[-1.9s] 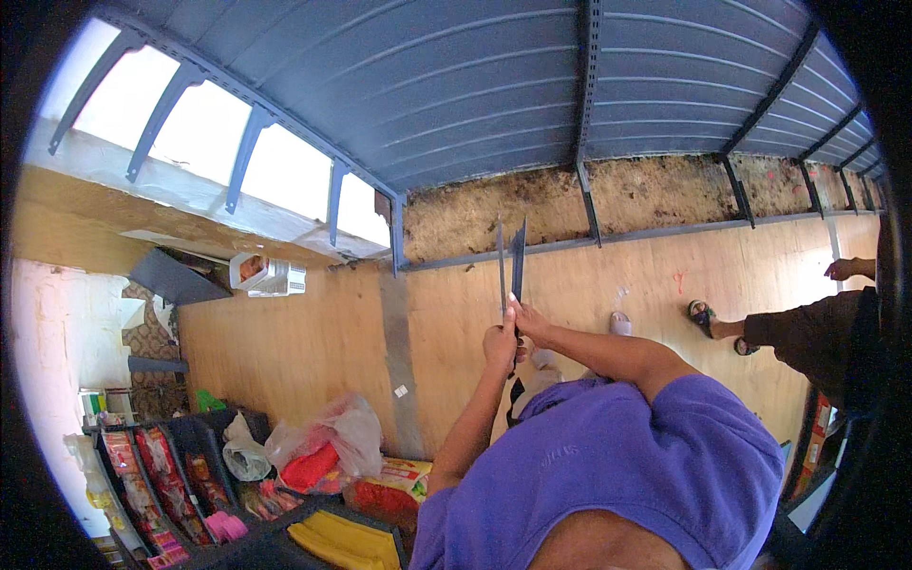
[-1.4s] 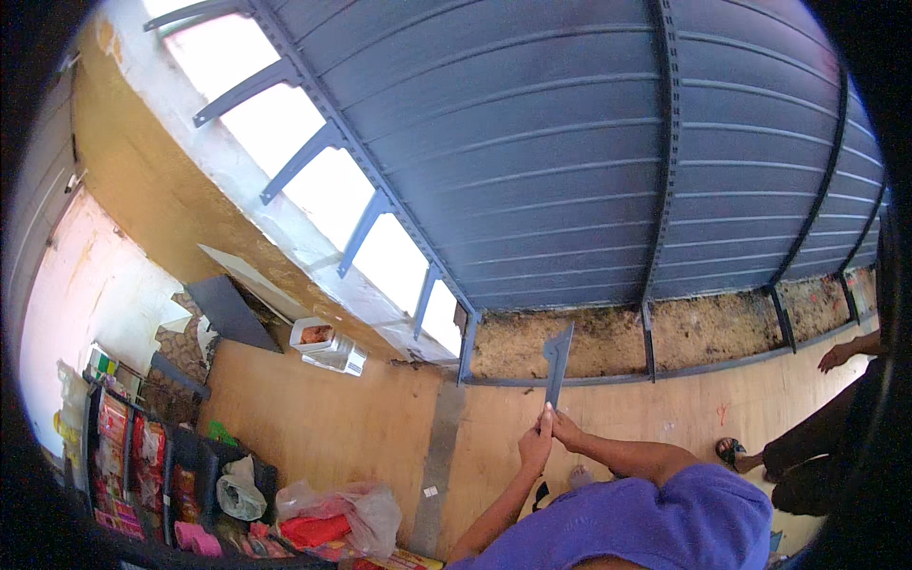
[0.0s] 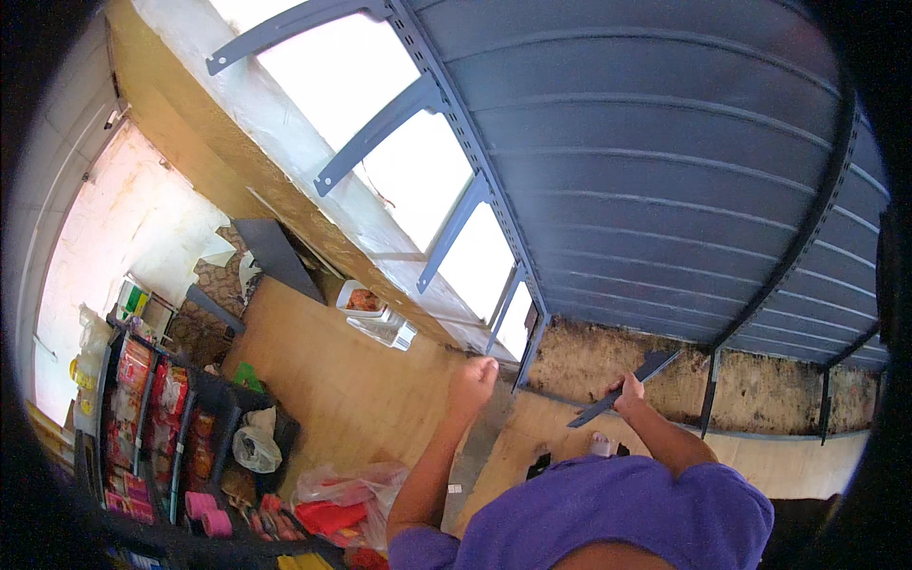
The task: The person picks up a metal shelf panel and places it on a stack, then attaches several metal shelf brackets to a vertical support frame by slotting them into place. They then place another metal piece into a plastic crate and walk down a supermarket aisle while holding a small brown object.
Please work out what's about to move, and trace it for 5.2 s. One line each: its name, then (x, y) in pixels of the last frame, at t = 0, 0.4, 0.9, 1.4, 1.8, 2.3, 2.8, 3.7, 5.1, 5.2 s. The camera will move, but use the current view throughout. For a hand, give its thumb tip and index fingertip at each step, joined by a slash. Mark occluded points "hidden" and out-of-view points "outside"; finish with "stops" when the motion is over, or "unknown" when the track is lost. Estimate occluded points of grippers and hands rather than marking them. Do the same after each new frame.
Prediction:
bunch of grey metal shelf brackets: (624, 388) (622, 395) (631, 411) (625, 409) (622, 408) (614, 402) (608, 397) (608, 390) (603, 342) (602, 343)
grey metal shelf bracket: (452, 231) (452, 231) (461, 234) (471, 235) (472, 233) (465, 234) (470, 277) (497, 313) (598, 338) (598, 338)
left hand: (491, 364)/(489, 363) (415, 277)/(416, 288) (453, 257)/(453, 274) (485, 258)/(480, 265) (480, 266)/(475, 269) (471, 270)/(465, 273) (465, 310)/(469, 316) (494, 346)/(488, 351) (579, 381)/(558, 377) (579, 380)/(559, 374)
right hand: (623, 371)/(623, 382) (629, 376)/(624, 386) (646, 393)/(636, 400) (640, 395)/(630, 402) (637, 389)/(625, 395) (630, 385)/(618, 392) (621, 378)/(613, 385) (621, 371)/(612, 380) (605, 332)/(596, 358) (604, 331)/(593, 355)

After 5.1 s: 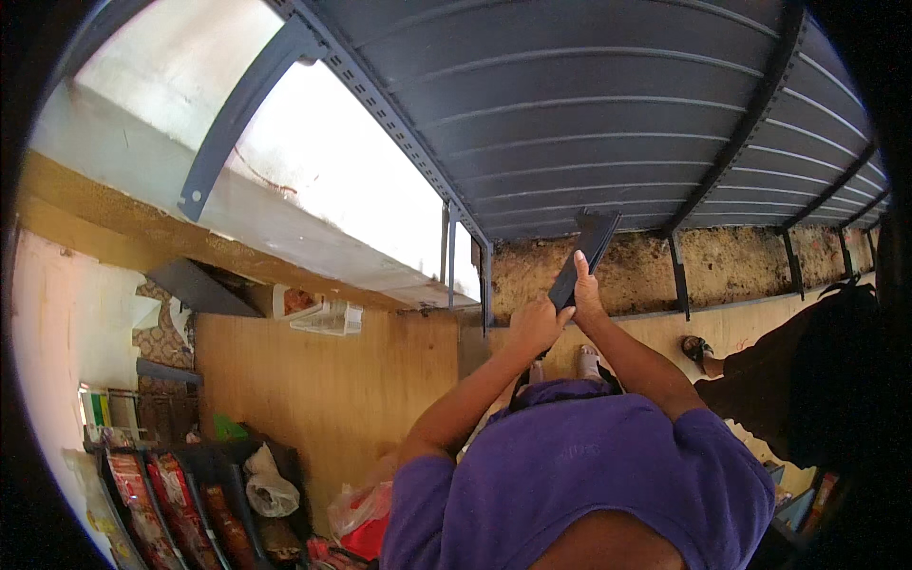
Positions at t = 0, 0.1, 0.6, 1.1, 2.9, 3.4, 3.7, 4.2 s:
bunch of grey metal shelf brackets: (583, 264) (583, 264) (584, 274) (593, 259) (585, 377) stops
left hand: (573, 313)/(546, 314) (573, 313)/(546, 312) (574, 320)/(545, 309) (561, 324)/(551, 305) (462, 290)/(459, 297) (459, 294)/(458, 305) (456, 283)/(451, 291) (470, 296)/(468, 305)
right hand: (582, 252)/(579, 282) (581, 252)/(576, 280) (576, 260)/(571, 275) (581, 252)/(575, 261) (585, 361)/(586, 367) (587, 363)/(588, 368) (580, 356)/(581, 364) (586, 350)/(583, 359)

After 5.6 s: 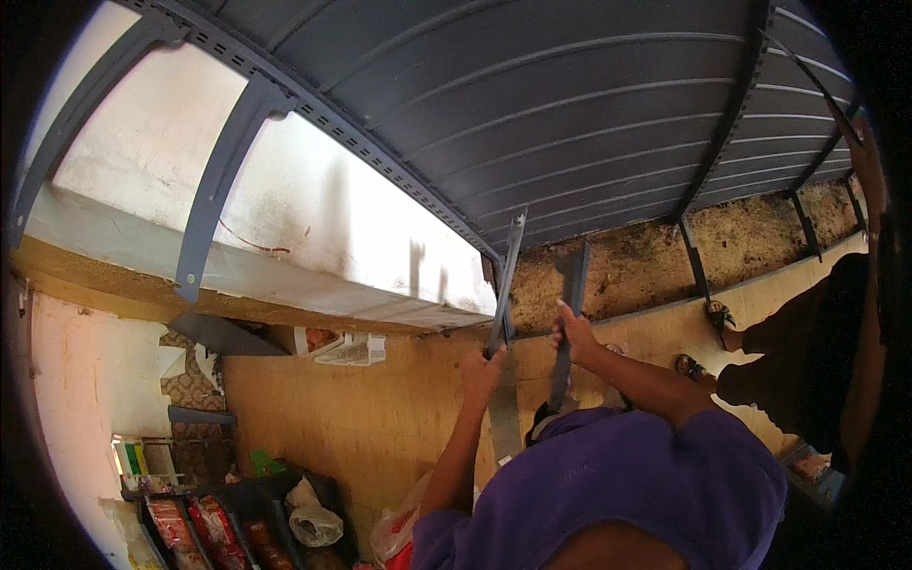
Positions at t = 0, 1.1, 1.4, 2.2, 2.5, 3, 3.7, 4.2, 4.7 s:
bunch of grey metal shelf brackets: (569, 325) (613, 283) (610, 275) (564, 271) (569, 259) (577, 257) (584, 271) stops
grey metal shelf bracket: (506, 284) (480, 261) (502, 257) (560, 268) (566, 256) hidden hidden hidden hidden
grey metal shelf bracket: (218, 178) (218, 178) (218, 178) (218, 178) (218, 178) (218, 178) (236, 170) (234, 164) (252, 164)
left hand: (502, 350)/(487, 366) (461, 331)/(446, 326) (498, 326)/(480, 334) (556, 323)/(530, 329) (555, 309)/(533, 319) (450, 289)/(426, 277) (202, 196)/(245, 207) (228, 199)/(241, 185) (253, 194)/(259, 187)
right hand: (562, 304)/(563, 323) (602, 269)/(604, 284) (602, 252)/(602, 277) (546, 270)/(541, 275) (555, 264)/(551, 273) (561, 253)/(564, 261) (574, 263)/(576, 267) (579, 266)/(583, 274) (578, 266)/(582, 275)

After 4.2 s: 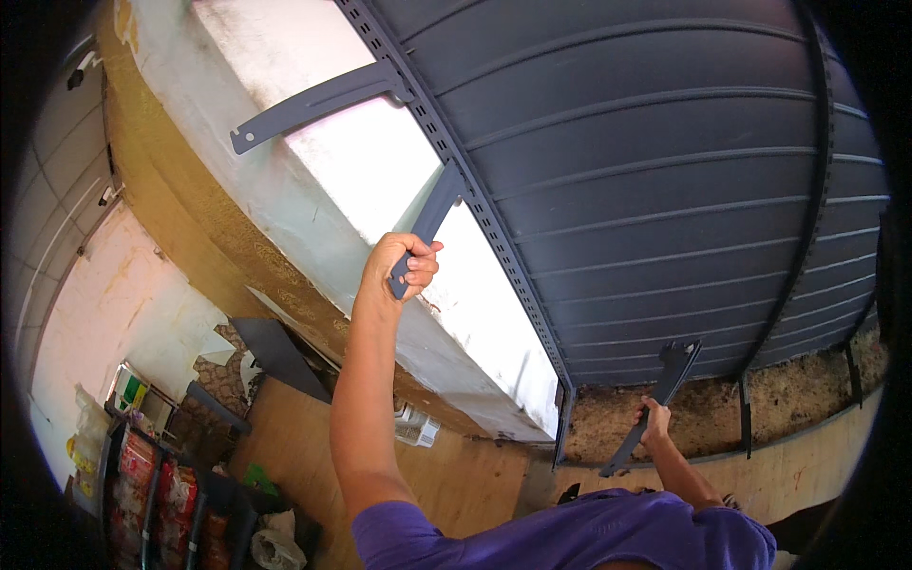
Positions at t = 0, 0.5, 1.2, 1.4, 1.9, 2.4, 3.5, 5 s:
bunch of grey metal shelf brackets: (653, 406) (654, 405) (650, 405) (658, 410) (666, 416) (671, 393) (695, 371) (687, 393)
grey metal shelf bracket: (428, 225) (444, 233) (519, 361) (497, 381) (539, 398) (661, 367) (692, 365) hidden
left hand: (424, 249)/(434, 244) (448, 255)/(451, 252) (502, 391)/(515, 390) (499, 409)/(509, 408) (540, 423)/(538, 423) (643, 426)/(634, 413) (659, 427)/(644, 406) (289, 130)/(284, 114)
right hand: (647, 397)/(649, 405) (646, 397)/(647, 405) (643, 396)/(645, 405) (655, 399)/(655, 407) (664, 399)/(662, 411) (681, 376)/(662, 391) (684, 369)/(671, 379) (691, 371)/(689, 383)

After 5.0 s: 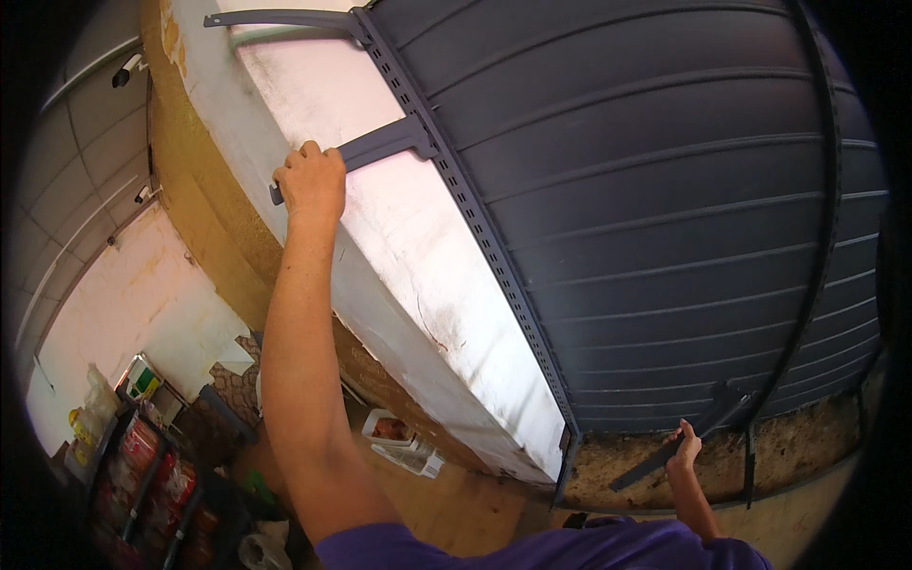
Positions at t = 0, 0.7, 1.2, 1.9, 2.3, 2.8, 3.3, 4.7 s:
bunch of grey metal shelf brackets: (680, 442) (661, 429) (660, 437) (669, 513) outside outside hidden hidden
grey metal shelf bracket: (356, 152) (358, 148) (420, 213) (584, 446) (612, 480) outside hidden hidden
left hand: (323, 180)/(320, 165) (320, 176)/(317, 151) (345, 272)/(345, 233) (572, 435)/(568, 433) (614, 464)/(615, 462) (676, 568)/(689, 560) unknown
right hand: (686, 421)/(683, 433) (662, 414)/(660, 424) (659, 414)/(657, 423) (681, 497)/(672, 506) outside outside unknown

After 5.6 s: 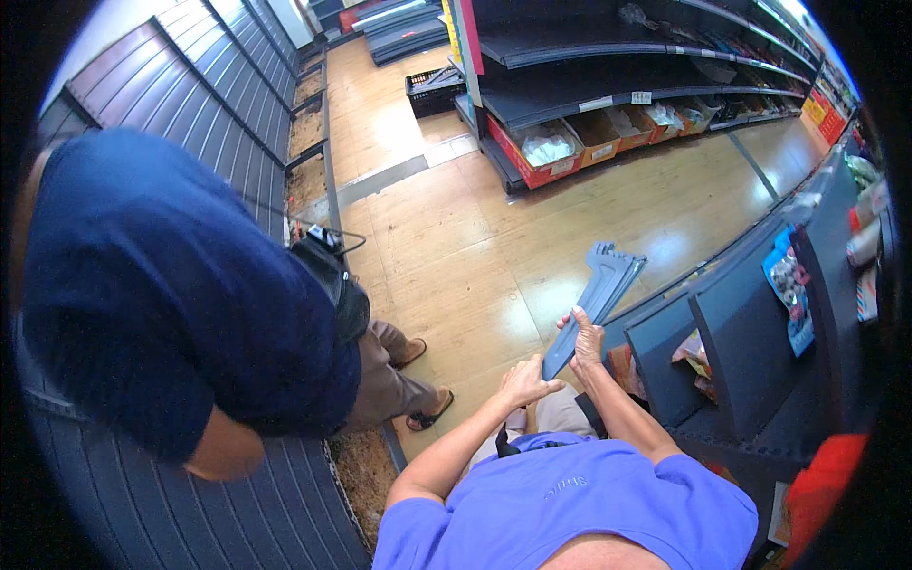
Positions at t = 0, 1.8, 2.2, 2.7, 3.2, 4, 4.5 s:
bunch of grey metal shelf brackets: (590, 311) (395, 77) (397, 70) (424, 77) (441, 83) (441, 94) (439, 97)
left hand: (559, 383)/(539, 365) (393, 82)/(390, 84) (374, 75)/(377, 85) (339, 122)/(339, 123) (357, 107)/(358, 113) (368, 108)/(368, 114) (372, 114)/(372, 121)
right hand: (577, 308)/(573, 312) (383, 76)/(387, 76) (388, 68)/(390, 67) (418, 70)/(421, 73) (436, 76)/(437, 75) (442, 86)/(442, 85) (442, 92)/(446, 89)

